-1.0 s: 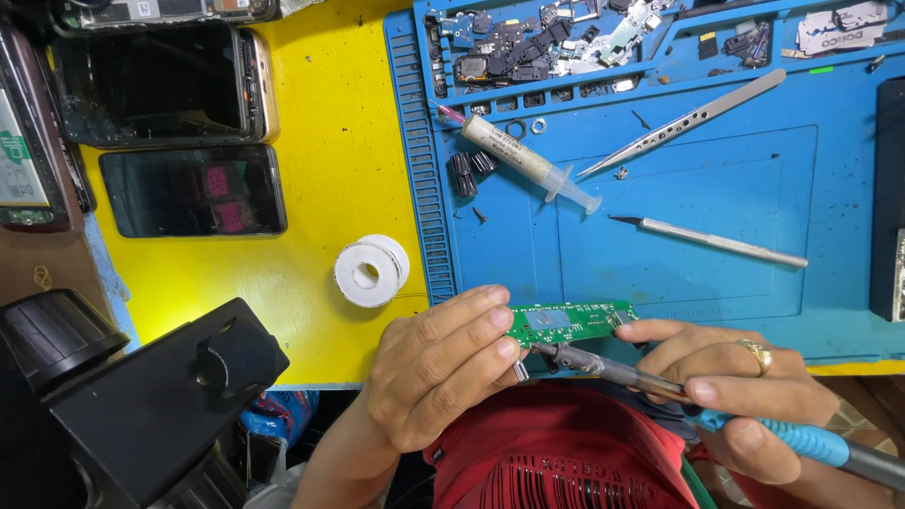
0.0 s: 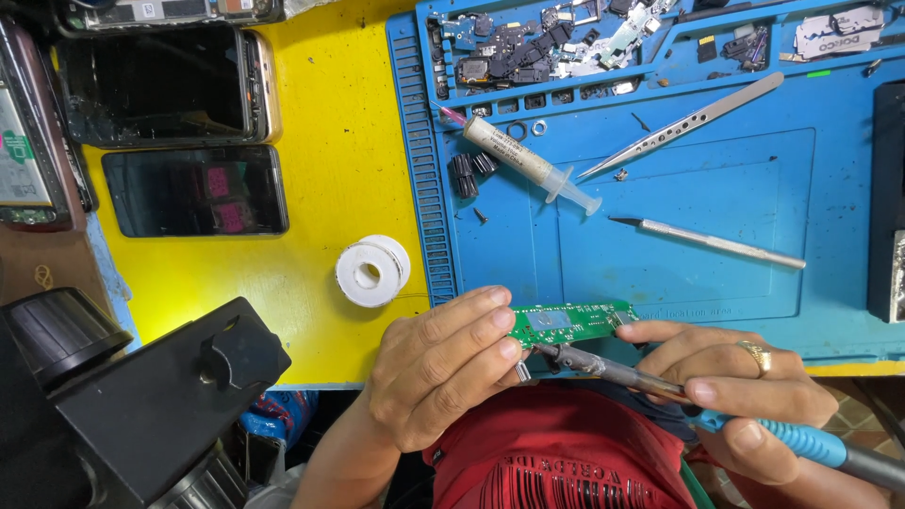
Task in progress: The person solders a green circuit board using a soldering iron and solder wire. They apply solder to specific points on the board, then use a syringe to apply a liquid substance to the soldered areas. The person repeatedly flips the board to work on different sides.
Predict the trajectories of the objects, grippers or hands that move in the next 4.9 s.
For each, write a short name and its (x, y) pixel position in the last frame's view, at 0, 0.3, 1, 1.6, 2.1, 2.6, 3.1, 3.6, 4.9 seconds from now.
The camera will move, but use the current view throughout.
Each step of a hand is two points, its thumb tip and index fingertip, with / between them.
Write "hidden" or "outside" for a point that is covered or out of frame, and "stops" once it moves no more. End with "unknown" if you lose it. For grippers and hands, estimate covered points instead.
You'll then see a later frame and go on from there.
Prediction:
green circuit board: (566, 324) (567, 323) (582, 318) (569, 317) (585, 355) (595, 358) (603, 395) (642, 443) (596, 303)
blue-handled soldering iron: (721, 414) (720, 411) (730, 395) (694, 335) (711, 346) (717, 350) (790, 342) (839, 343) (752, 314)
left hand: (519, 367)/(512, 345) (521, 364)/(512, 342) (521, 360)/(510, 335) (528, 335)/(499, 313) (533, 385)/(496, 355) (533, 381)/(502, 361) (488, 386)/(468, 368) (497, 413)/(475, 397) (512, 323)/(518, 318)
right hand: (733, 421)/(692, 392) (739, 419)/(703, 385) (753, 403)/(719, 371) (624, 356)/(644, 360) (619, 357)/(668, 372) (624, 367)/(679, 375) (652, 384)/(742, 363) (684, 404)/(803, 379) (661, 310)/(684, 325)

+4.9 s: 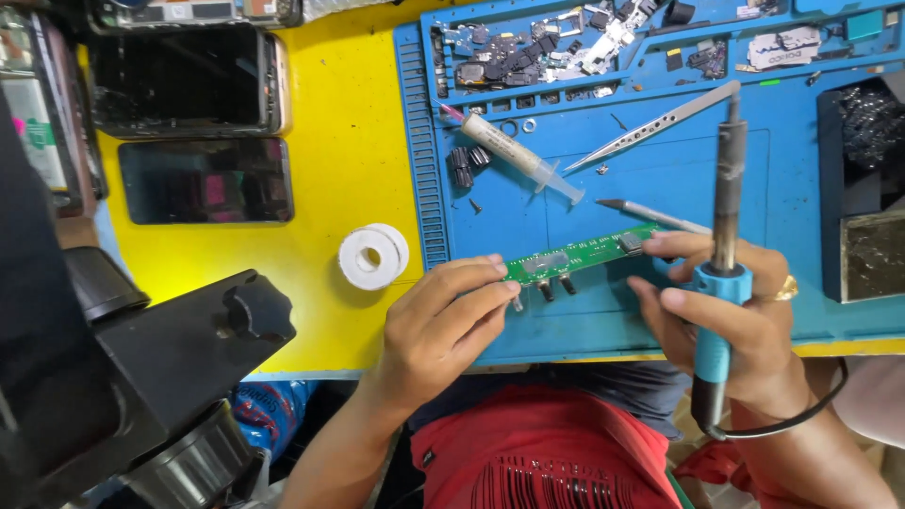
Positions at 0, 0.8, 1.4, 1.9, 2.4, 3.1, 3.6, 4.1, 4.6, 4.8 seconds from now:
blue-handled soldering iron: (721, 284) (729, 267) (712, 262) (713, 264) (713, 263) (713, 261) (731, 275) (885, 367) outside outside
plastic syringe with pink tip: (512, 153) (517, 173) (460, 272) (485, 277) (489, 282) (480, 288) (489, 224) (566, 139) (537, 155) (537, 155)
left hand: (506, 295)/(513, 288) (495, 162)/(504, 177) (383, 236)/(470, 298) (465, 247)/(481, 298) (471, 245)/(488, 306) (466, 251)/(475, 313) (440, 207)/(515, 213) (562, 168)/(592, 105) (461, 334)/(471, 308) (443, 324)/(463, 310)
right hand: (642, 288)/(662, 294) (639, 294)/(685, 285) (631, 289)/(669, 278) (626, 287)/(668, 281) (624, 284)/(669, 280) (625, 285)/(669, 281) (684, 336)/(695, 288) outside/(893, 350) outside outside

